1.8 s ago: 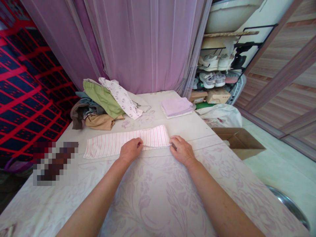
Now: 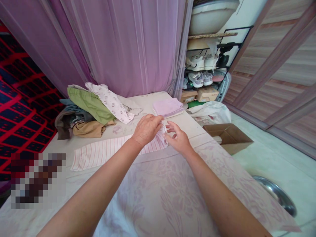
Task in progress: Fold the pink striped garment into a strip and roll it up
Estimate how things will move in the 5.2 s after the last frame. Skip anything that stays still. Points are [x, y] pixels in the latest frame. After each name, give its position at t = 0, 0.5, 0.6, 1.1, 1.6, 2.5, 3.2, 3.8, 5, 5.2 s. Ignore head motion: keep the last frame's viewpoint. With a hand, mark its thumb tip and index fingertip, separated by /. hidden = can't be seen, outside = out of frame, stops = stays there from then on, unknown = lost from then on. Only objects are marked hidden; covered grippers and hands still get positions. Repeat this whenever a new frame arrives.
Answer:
pink striped garment: [121, 147] [132, 145] [132, 145] [131, 145] [131, 145] [131, 145] [132, 145] [133, 143] [127, 147] [125, 146]
left hand: [160, 125]/[163, 120] [164, 145]/[166, 142] [164, 148]/[166, 144] [163, 148]/[164, 147] [162, 147]/[161, 149] [165, 151]/[167, 145] [168, 155]/[165, 141] [163, 139]/[160, 131] [166, 145]/[164, 133] [166, 145]/[165, 133]
right hand: [165, 135]/[166, 123] [188, 137]/[191, 130] [189, 136]/[190, 131] [187, 136]/[185, 133] [188, 134]/[184, 134] [190, 135]/[189, 133] [187, 135]/[190, 135] [189, 135]/[190, 129] [157, 129]/[156, 122] [153, 133]/[152, 126]

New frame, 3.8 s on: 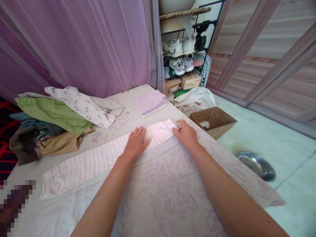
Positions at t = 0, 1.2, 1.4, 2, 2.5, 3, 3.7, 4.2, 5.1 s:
pink striped garment: [116, 151] [107, 158] [104, 158] [98, 159] [99, 160] [97, 160] [102, 158] stops
left hand: [149, 139]/[146, 130] [153, 144]/[150, 131] [153, 144]/[151, 131] [123, 136]/[129, 138] [131, 143]/[127, 139] [129, 138]/[130, 141] [132, 148]/[124, 135] [129, 148]/[122, 132] [127, 152]/[121, 136]
right hand: [175, 129]/[176, 122] [138, 131]/[136, 122] [134, 136]/[132, 128] [131, 143]/[128, 136] [139, 150]/[136, 151] [134, 147]/[133, 148] [150, 139]/[151, 135] [151, 147]/[150, 140] [150, 147]/[149, 139]

